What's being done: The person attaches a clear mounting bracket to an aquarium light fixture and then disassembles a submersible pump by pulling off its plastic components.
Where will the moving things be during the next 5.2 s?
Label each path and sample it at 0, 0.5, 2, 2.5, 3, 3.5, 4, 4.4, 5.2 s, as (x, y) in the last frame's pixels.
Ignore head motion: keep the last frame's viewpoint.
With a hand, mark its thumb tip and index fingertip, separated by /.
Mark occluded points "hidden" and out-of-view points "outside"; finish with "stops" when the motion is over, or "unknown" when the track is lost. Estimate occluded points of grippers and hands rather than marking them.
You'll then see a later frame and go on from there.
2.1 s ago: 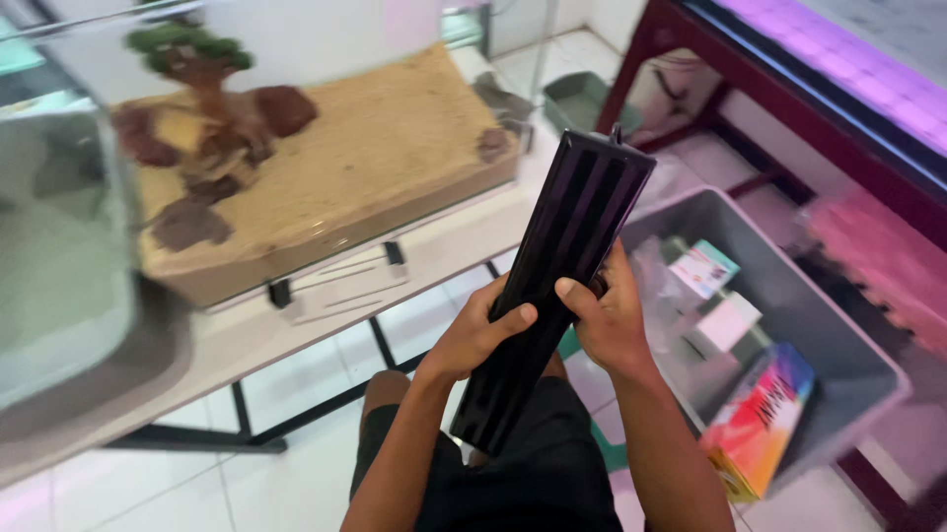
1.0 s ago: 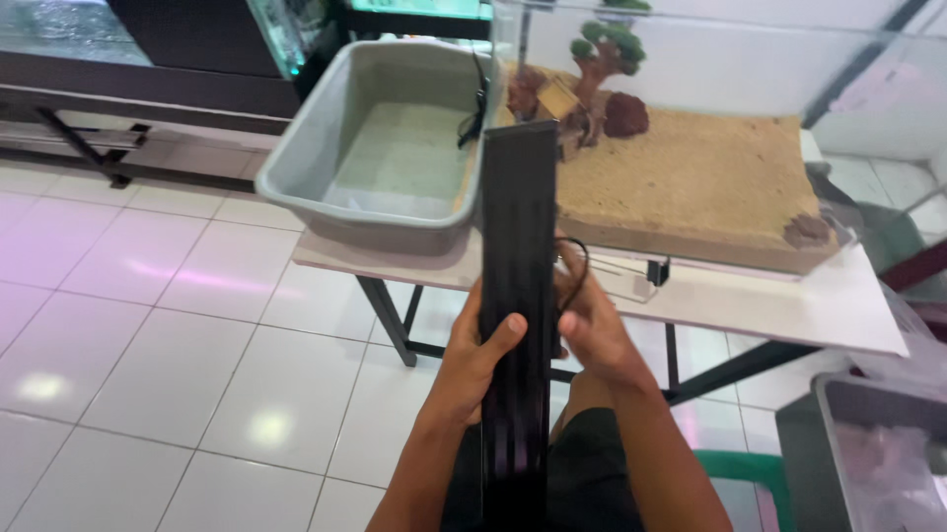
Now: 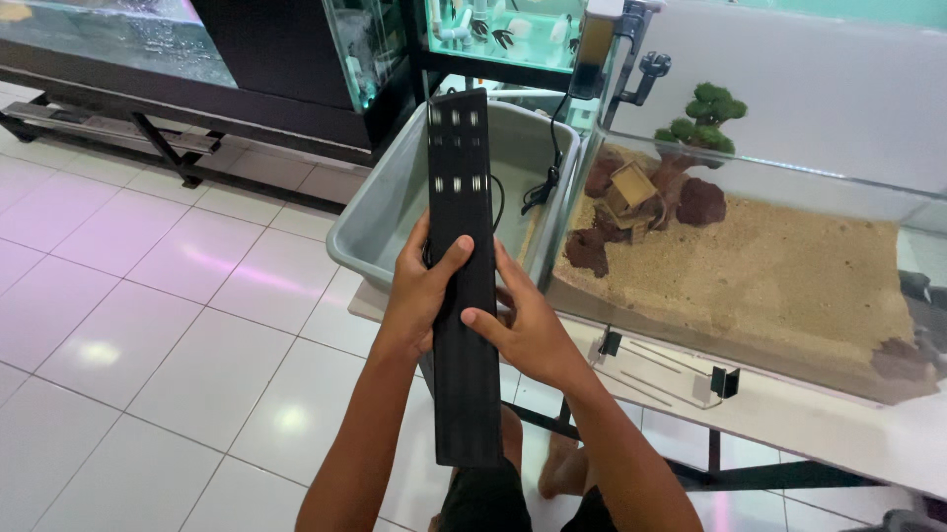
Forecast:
black LED aquarium light bar with cord: (463, 281) (473, 251) (467, 354) (506, 364) (533, 371) (550, 368) (567, 376) (540, 368) (494, 334)
left hand: (475, 235)/(448, 199) (487, 248)/(470, 228) (484, 323)/(469, 289) (532, 352)/(517, 313) (528, 341)/(523, 313) (553, 350)/(547, 318) (576, 361)/(556, 310) (532, 326)/(529, 315) (484, 271)/(496, 272)
right hand: (456, 309)/(490, 237) (499, 316)/(503, 237) (510, 358)/(483, 327) (516, 432)/(526, 320) (546, 415)/(553, 343) (571, 406)/(571, 323) (604, 409)/(592, 323) (555, 468)/(564, 350) (500, 395)/(505, 296)

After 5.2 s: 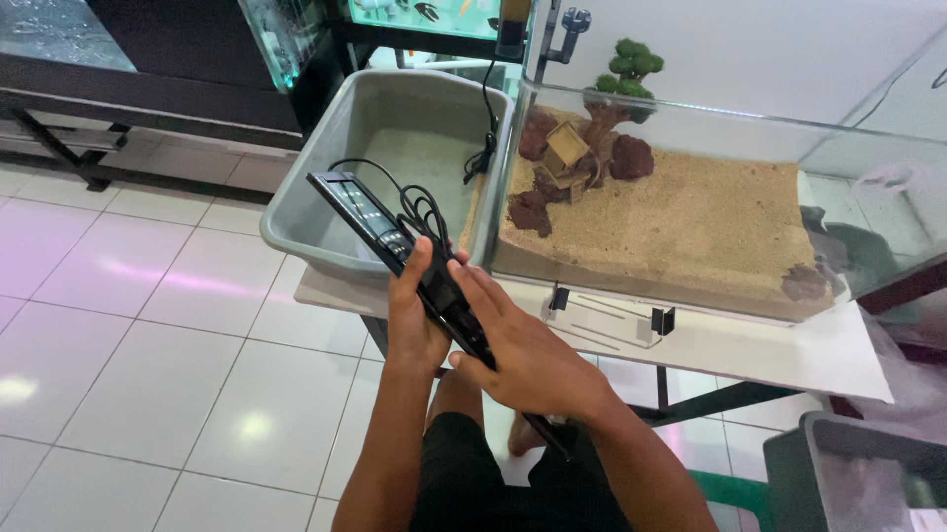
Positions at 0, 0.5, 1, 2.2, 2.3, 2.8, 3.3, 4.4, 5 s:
black LED aquarium light bar with cord: (441, 300) (442, 284) (441, 270) (433, 242) (429, 241) (432, 240) (426, 239) (429, 222) (429, 222)
left hand: (425, 239)/(438, 241) (424, 206)/(442, 222) (442, 195)/(435, 211) (443, 178)/(438, 195) (441, 180)/(434, 197) (440, 184)/(435, 199) (438, 186)/(433, 199) (477, 196)/(471, 153) (566, 334)/(569, 275)
right hand: (451, 356)/(448, 260) (444, 348)/(445, 244) (437, 319)/(444, 231) (412, 247)/(430, 207) (410, 247)/(429, 212) (414, 242)/(429, 211) (413, 248)/(424, 218) (462, 272)/(469, 227) (617, 327)/(611, 291)

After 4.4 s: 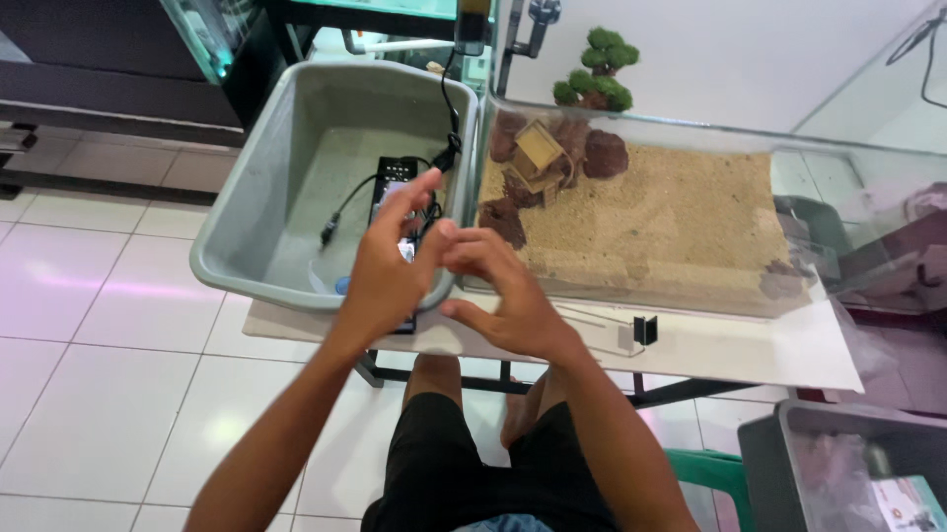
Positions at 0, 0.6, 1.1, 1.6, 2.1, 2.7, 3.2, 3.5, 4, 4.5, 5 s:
wire mounting bracket with black clip: (549, 324) (549, 324) (517, 324) (518, 321) (521, 325) (518, 329) (499, 328) (478, 321) stops
wire mounting bracket with black clip: (633, 334) (633, 334) (637, 333) (631, 319) (620, 329) (600, 326) (573, 322) (548, 315) (548, 315) (536, 315) (543, 323)
left hand: (447, 225)/(437, 172) (549, 354)/(550, 292) (522, 318)/(538, 288) (516, 334)/(512, 276) (525, 334)/(495, 279) (521, 329)/(506, 289) (501, 322)/(487, 286) (483, 312)/(463, 277) stops
right hand: (435, 311)/(440, 258) (602, 344)/(594, 305) (628, 364)/(614, 318) (615, 356)/(620, 297) (602, 360)/(610, 302) (588, 355)/(600, 309) (556, 353)/(568, 303) (533, 352)/(543, 299) (543, 350)/(548, 303) (534, 356)/(533, 300) (533, 367)/(524, 319)

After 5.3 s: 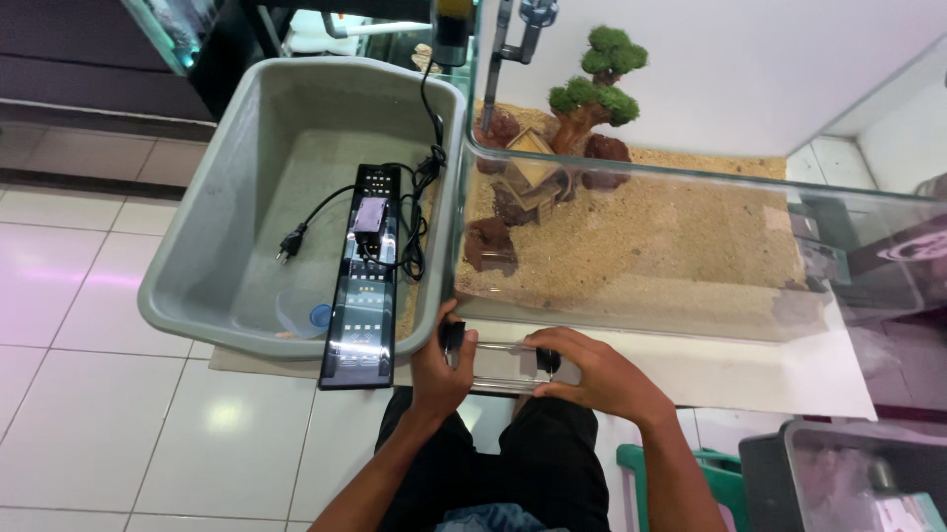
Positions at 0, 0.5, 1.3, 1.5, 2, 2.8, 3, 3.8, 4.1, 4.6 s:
wire mounting bracket with black clip: (462, 344) (463, 350) (484, 347) (481, 348) (478, 343) (491, 351) (482, 351) stops
wire mounting bracket with black clip: (540, 364) (545, 364) (582, 349) (575, 344) (584, 339) (566, 348) (563, 358) (540, 373) (544, 370) (548, 365)
left hand: (468, 331)/(450, 299) (470, 336)/(445, 295) (488, 340)/(467, 294) (482, 338)/(462, 291) (481, 334)/(461, 290) (499, 337)/(478, 290) (489, 337)/(467, 292) (490, 339)/(476, 306) (503, 348)/(474, 304) (500, 342)/(471, 299)
right hand: (536, 396)/(526, 343) (547, 400)/(560, 342) (590, 369)/(596, 323) (587, 359)/(588, 315) (600, 349)/(595, 308) (576, 370)/(558, 331) (563, 378)/(551, 333) (521, 401)/(507, 345) (527, 400)/(512, 344) (526, 395)/(515, 338)

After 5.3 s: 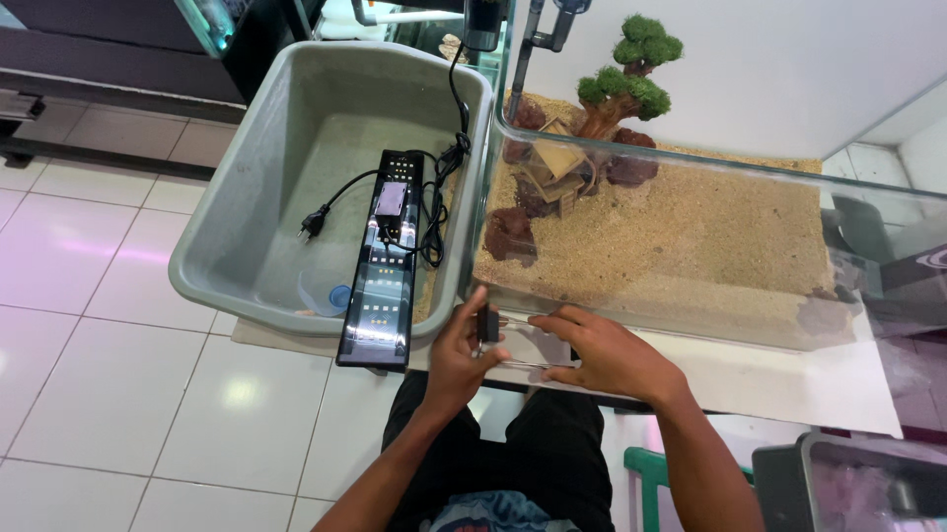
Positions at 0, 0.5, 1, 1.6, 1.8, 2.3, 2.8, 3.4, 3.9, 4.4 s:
left hand: (512, 356)/(478, 292) (485, 329)/(468, 294) (484, 335)/(480, 298) (483, 321)/(485, 293) (494, 331)/(476, 287) (471, 328)/(469, 310) (450, 321)/(464, 305) (451, 317)/(478, 296) (464, 322)/(491, 286) (461, 320)/(501, 284)
right hand: (548, 382)/(535, 325) (538, 396)/(543, 323) (570, 369)/(557, 335) (567, 334)/(564, 326) (556, 339)/(562, 319) (555, 332)/(563, 327) (531, 360)/(554, 316) (530, 370)/(526, 317) (533, 382)/(526, 322) (533, 392)/(535, 320)

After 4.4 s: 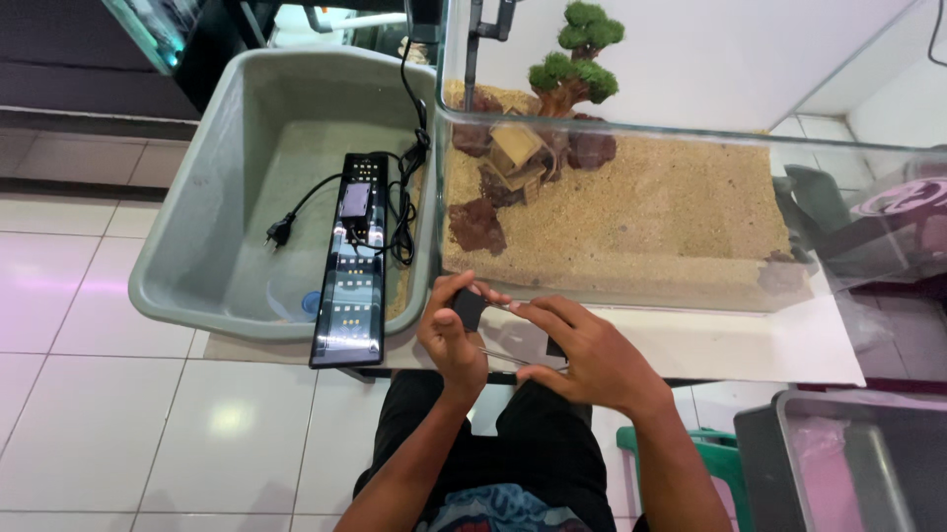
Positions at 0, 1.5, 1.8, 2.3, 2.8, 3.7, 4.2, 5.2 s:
wire mounting bracket with black clip: (475, 315) (480, 311) (490, 309) (502, 314) (503, 318) (509, 310) (514, 324) (508, 340)
wire mounting bracket with black clip: (550, 347) (561, 341) (569, 335) (581, 332) (585, 328) (601, 321) (600, 328) (596, 351)
left hand: (436, 313)/(474, 274) (448, 316)/(480, 277) (465, 327)/(490, 278) (525, 373)/(499, 287) (533, 362)/(503, 283) (538, 347)/(515, 275) (542, 366)/(524, 295) (533, 368)/(516, 309)
right hand: (514, 376)/(510, 306) (543, 405)/(531, 306) (547, 367)/(542, 294) (565, 354)/(552, 303) (570, 355)/(561, 303) (575, 364)/(589, 292) (571, 363)/(586, 296) (570, 391)/(581, 312)

